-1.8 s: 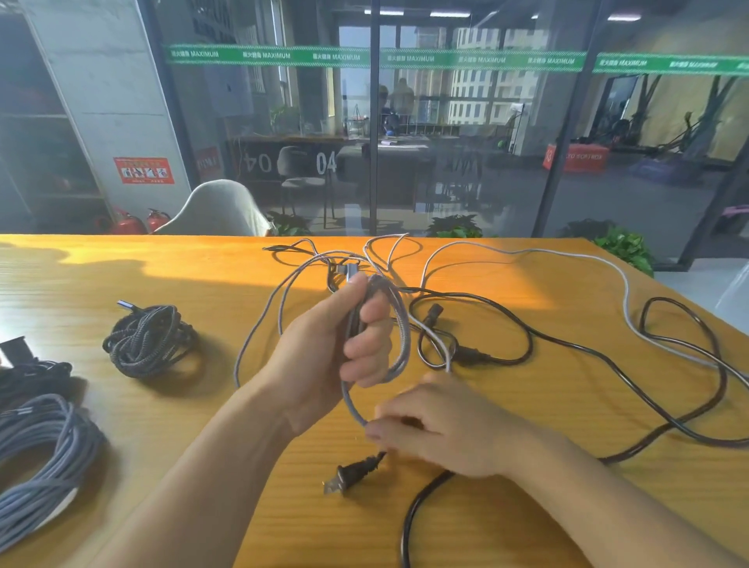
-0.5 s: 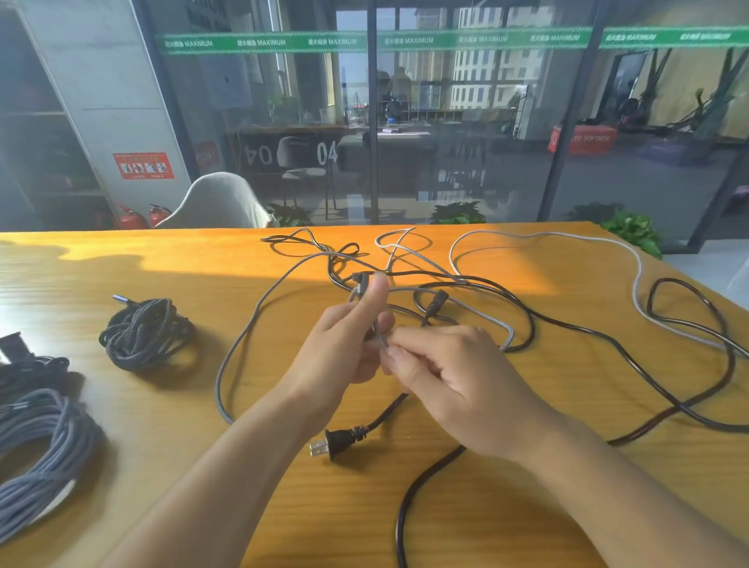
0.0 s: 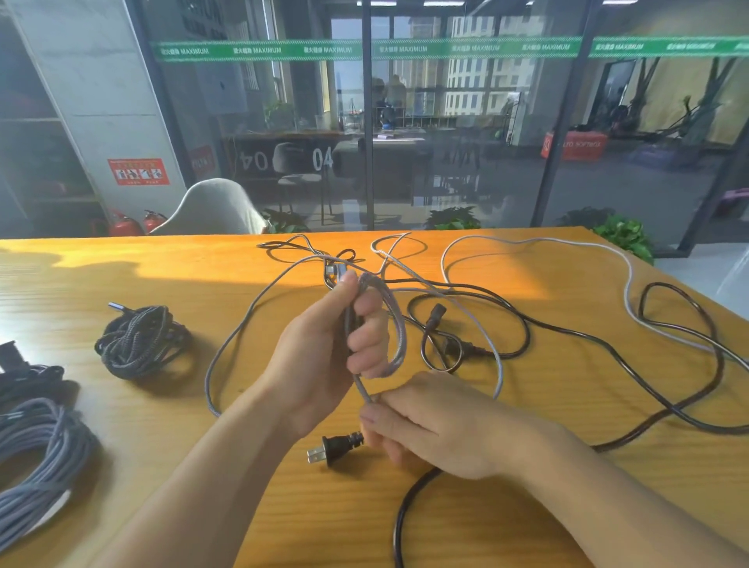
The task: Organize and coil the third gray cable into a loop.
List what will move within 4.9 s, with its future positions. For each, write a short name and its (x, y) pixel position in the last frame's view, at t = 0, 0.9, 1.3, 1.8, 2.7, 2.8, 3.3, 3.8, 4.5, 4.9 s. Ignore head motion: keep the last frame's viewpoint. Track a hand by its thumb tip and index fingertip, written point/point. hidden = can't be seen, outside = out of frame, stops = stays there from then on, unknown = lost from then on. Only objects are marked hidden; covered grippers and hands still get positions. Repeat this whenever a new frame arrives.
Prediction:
gray braided cable: (374, 326) (402, 331) (372, 317) (350, 327) (369, 334) (382, 345) (409, 329) (361, 322) (389, 335) (400, 364)
left hand: (361, 276)/(362, 318) (411, 338)/(382, 379) (368, 275)/(373, 337) (363, 280)/(363, 317) (353, 286)/(325, 325) (363, 301)/(341, 339) (430, 340)/(401, 374) (367, 276)/(348, 323) (373, 282)/(362, 325) (395, 339)/(370, 375)
right hand: (358, 406)/(379, 445) (457, 278)/(486, 308) (426, 320)/(421, 352) (354, 418)/(364, 441) (480, 361)/(511, 370) (471, 343)/(526, 352) (458, 281)/(481, 315) (387, 365)/(377, 390) (397, 394)/(444, 409) (481, 342)/(515, 358)

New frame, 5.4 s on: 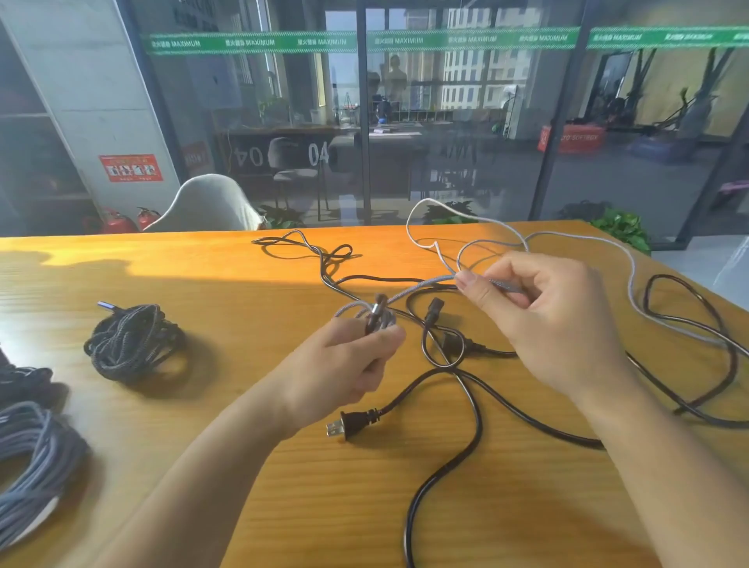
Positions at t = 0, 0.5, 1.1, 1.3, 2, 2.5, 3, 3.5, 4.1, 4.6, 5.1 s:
gray braided cable: (380, 321) (341, 321) (393, 335) (392, 345) (394, 327) (375, 326) (357, 316) (388, 342) (375, 310) (350, 318) (383, 326)
left hand: (396, 331)/(364, 368) (350, 263)/(340, 309) (380, 295)/(366, 328) (370, 307)/(352, 335) (411, 344)/(368, 364) (385, 282)/(392, 340) (342, 262)/(350, 301) (383, 309)/(374, 352) (393, 314)/(373, 355) (357, 263)/(358, 324) (409, 306)/(387, 351)
right hand: (461, 274)/(484, 310) (368, 396)/(344, 414) (397, 394)/(441, 412) (446, 364)/(487, 378) (453, 279)/(477, 307) (395, 337)/(404, 357) (353, 408)/(374, 444) (468, 314)/(502, 336) (431, 293)/(428, 329) (355, 400)/(340, 436) (349, 417)/(375, 467)

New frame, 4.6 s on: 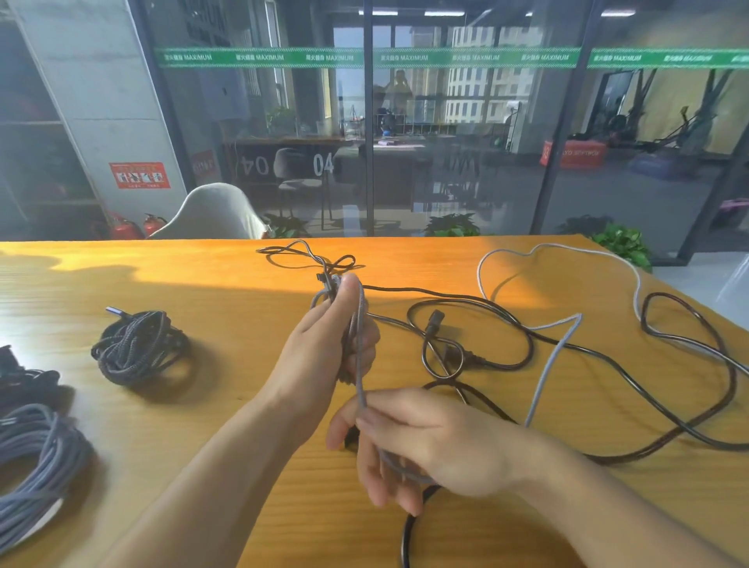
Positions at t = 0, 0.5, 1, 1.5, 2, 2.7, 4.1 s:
gray braided cable: (353, 328) (385, 336) (388, 336) (408, 357) (402, 340) (369, 313) (391, 355)
left hand: (362, 275)/(361, 334) (411, 318)/(389, 361) (390, 310)/(358, 347) (433, 356)/(382, 398) (439, 356)/(400, 382) (396, 304)/(380, 355) (383, 308)/(376, 364)
right hand: (357, 408)/(341, 444) (351, 425)/(374, 475) (404, 382)/(437, 409) (464, 304)/(506, 331) (430, 305)/(432, 341) (398, 344)/(398, 373) (458, 333)/(505, 341)

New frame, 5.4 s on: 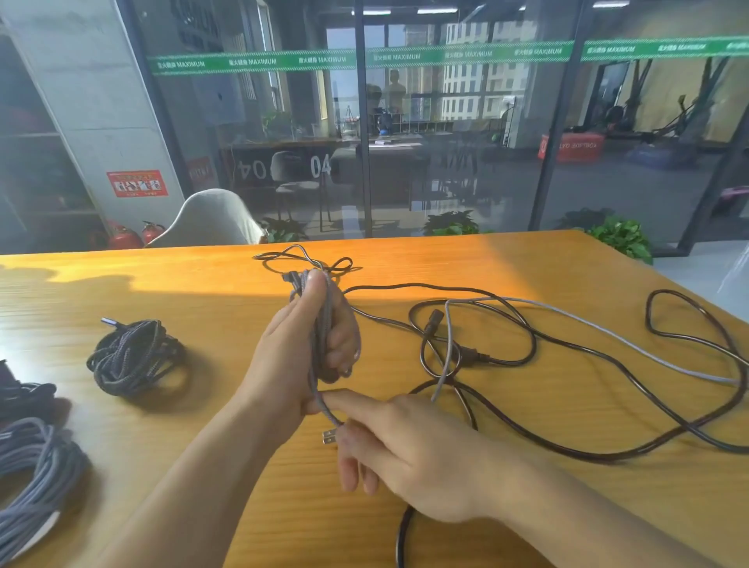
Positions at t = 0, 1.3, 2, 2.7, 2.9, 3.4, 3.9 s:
gray braided cable: (323, 326) (399, 371) (363, 324) (340, 317) (352, 322) (333, 313) (340, 327)
left hand: (322, 271)/(331, 318) (413, 349)/(403, 398) (392, 322)/(373, 366) (365, 306)/(356, 357) (377, 312)/(374, 358) (355, 299)/(351, 341) (323, 272)/(343, 313)
right hand: (339, 425)/(311, 424) (427, 322)/(482, 339) (408, 330)/(386, 332) (390, 352)/(370, 334) (404, 336)/(382, 321) (361, 380)/(340, 315) (342, 423)/(332, 448)

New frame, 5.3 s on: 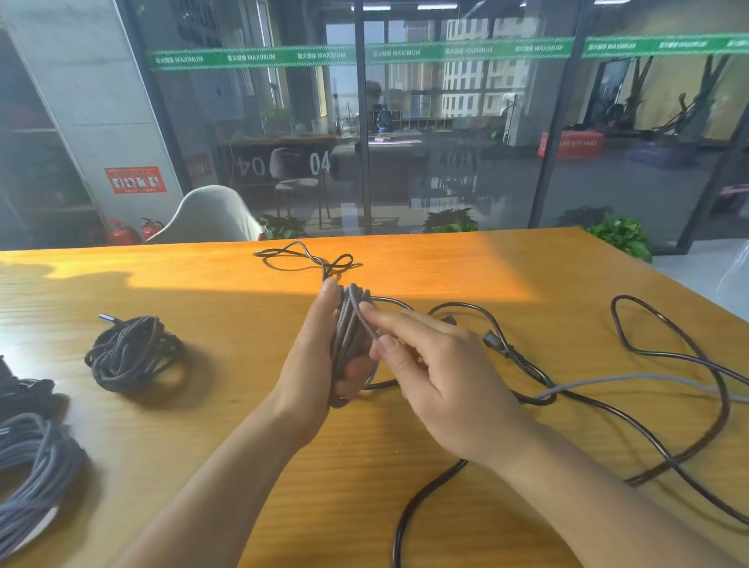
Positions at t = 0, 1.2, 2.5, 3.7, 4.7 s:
gray braided cable: (351, 337) (355, 349) (325, 317) (382, 364) (405, 380)
left hand: (344, 280)/(368, 350) (338, 299)/(341, 348) (328, 270)/(345, 331) (398, 357)/(348, 390) (433, 382)/(382, 407)
right hand: (385, 336)/(364, 303) (467, 318)/(481, 349) (359, 374)/(355, 405) (453, 302)/(440, 280) (433, 292)/(418, 320)

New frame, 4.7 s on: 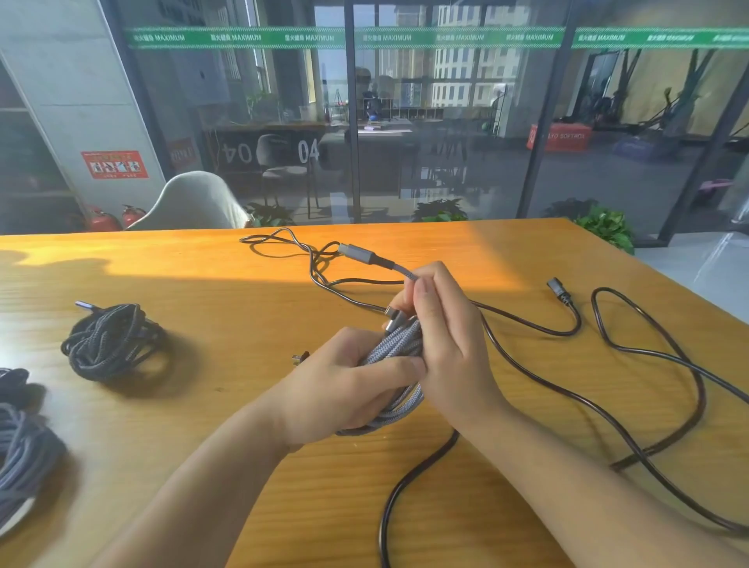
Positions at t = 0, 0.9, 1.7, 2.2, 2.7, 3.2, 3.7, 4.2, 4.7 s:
gray braided cable: (392, 365) (402, 366) (370, 346) (366, 348) (369, 342) (374, 346) (365, 335) (371, 345) (371, 347)
left hand: (420, 367)/(369, 393) (419, 318)/(423, 300) (344, 280)/(368, 279) (348, 281)/(368, 299) (349, 280)/(361, 280) (351, 288)/(365, 292) (335, 278)/(351, 294) (340, 283)/(362, 298) (340, 284)/(361, 298)
right hand: (422, 277)/(406, 306) (421, 270)/(413, 300) (402, 315)/(379, 316) (396, 372)/(379, 341) (381, 306)/(391, 270) (490, 266)/(470, 287) (542, 279)/(525, 293) (442, 306)/(427, 301) (400, 339)/(382, 321)

